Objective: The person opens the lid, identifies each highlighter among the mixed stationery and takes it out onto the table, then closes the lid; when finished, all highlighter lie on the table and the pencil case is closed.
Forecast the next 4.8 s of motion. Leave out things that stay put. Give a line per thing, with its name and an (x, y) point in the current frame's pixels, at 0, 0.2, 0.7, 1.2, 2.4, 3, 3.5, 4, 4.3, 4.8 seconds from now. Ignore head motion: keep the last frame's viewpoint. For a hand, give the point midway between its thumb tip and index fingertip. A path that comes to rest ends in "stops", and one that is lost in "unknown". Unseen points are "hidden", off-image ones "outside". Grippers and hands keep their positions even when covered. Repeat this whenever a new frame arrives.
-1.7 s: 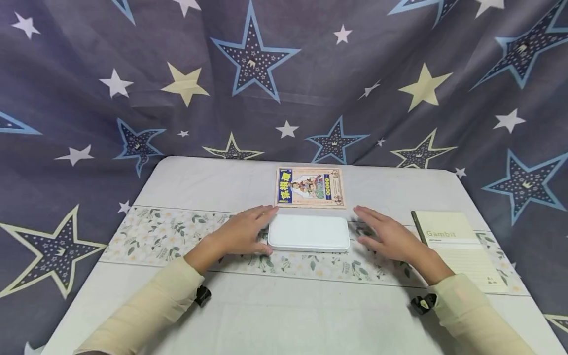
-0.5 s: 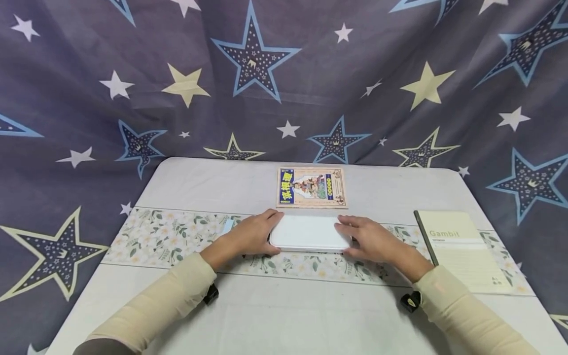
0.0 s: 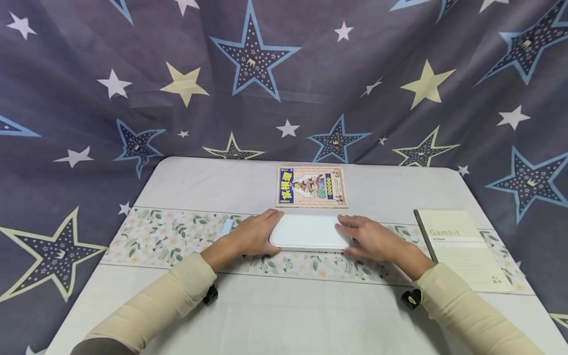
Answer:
white plastic pencil case: (310, 233) (309, 233) (310, 232) (310, 232) (310, 223) stops
right hand: (333, 238) (333, 238) (334, 235) (337, 226) (340, 191) (339, 187) (342, 190) (325, 208) (315, 222) (308, 232)

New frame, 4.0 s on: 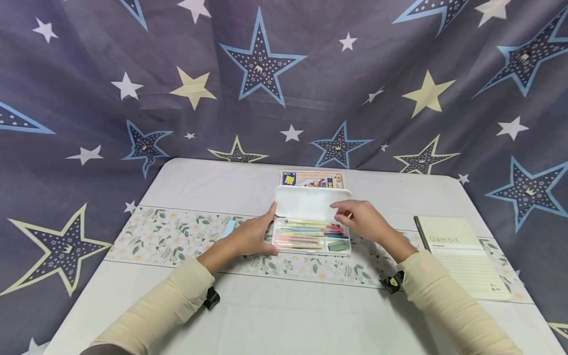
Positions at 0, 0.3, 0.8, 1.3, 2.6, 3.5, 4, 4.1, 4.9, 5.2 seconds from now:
yellow highlighter: (304, 230) (304, 230) (303, 230) (303, 229) (351, 221) (376, 228) (379, 230) stops
right hand: (326, 211) (316, 225) (310, 234) (310, 235) (357, 220) (387, 228) (389, 230) (389, 230) (376, 222) (356, 218)

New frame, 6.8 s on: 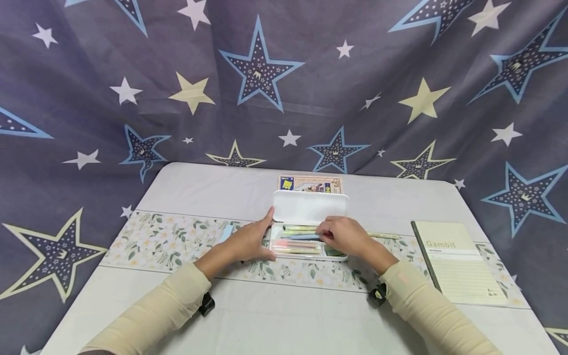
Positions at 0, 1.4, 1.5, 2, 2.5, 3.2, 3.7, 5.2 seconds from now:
blue highlighter: (304, 237) (332, 229) (336, 230) (359, 232) (375, 239) (381, 242) (380, 240) hidden
right hand: (312, 235) (341, 228) (345, 229) (367, 233) (383, 239) (390, 242) (390, 241) (326, 230)

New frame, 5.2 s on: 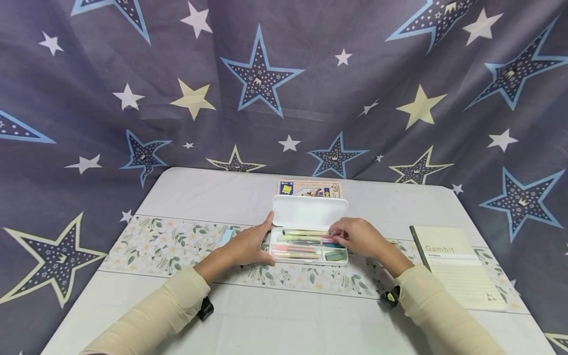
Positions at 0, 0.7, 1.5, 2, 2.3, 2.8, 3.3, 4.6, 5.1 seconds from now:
yellow highlighter: (305, 233) (303, 233) (303, 233) (310, 235) (323, 234) (352, 234) (374, 236) (377, 236) (381, 235)
right hand: (325, 235) (312, 239) (312, 239) (323, 236) (335, 235) (360, 234) (382, 236) (388, 235) (371, 232)

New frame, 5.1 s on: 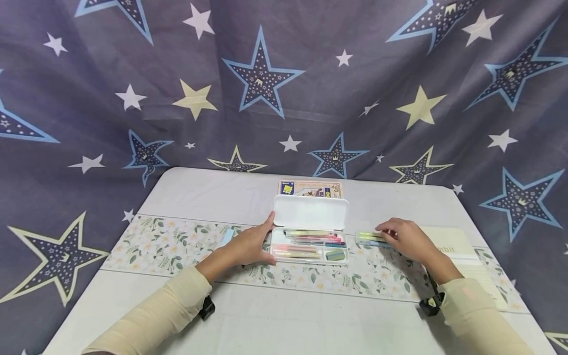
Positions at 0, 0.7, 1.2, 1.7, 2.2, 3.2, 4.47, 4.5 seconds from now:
yellow highlighter: (308, 233) (308, 233) (308, 232) (308, 232) (310, 233) (330, 233) (374, 246) (374, 246)
right hand: (371, 231) (328, 231) (319, 233) (318, 235) (317, 235) (342, 235) (385, 249) (385, 249)

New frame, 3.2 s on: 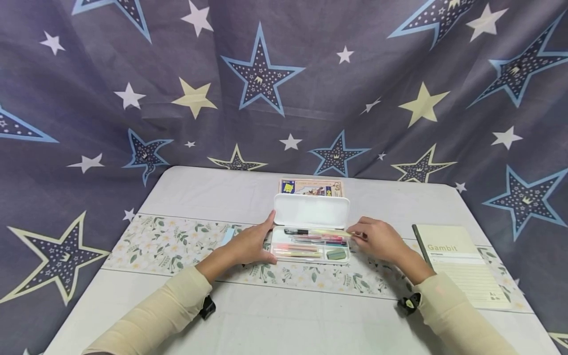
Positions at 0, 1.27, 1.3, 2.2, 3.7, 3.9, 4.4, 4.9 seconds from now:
yellow highlighter: (330, 233) (376, 246) (376, 246) (380, 246) (390, 248) stops
right hand: (343, 234) (386, 248) (386, 248) (391, 248) (333, 245) (326, 244) (312, 249) (307, 253)

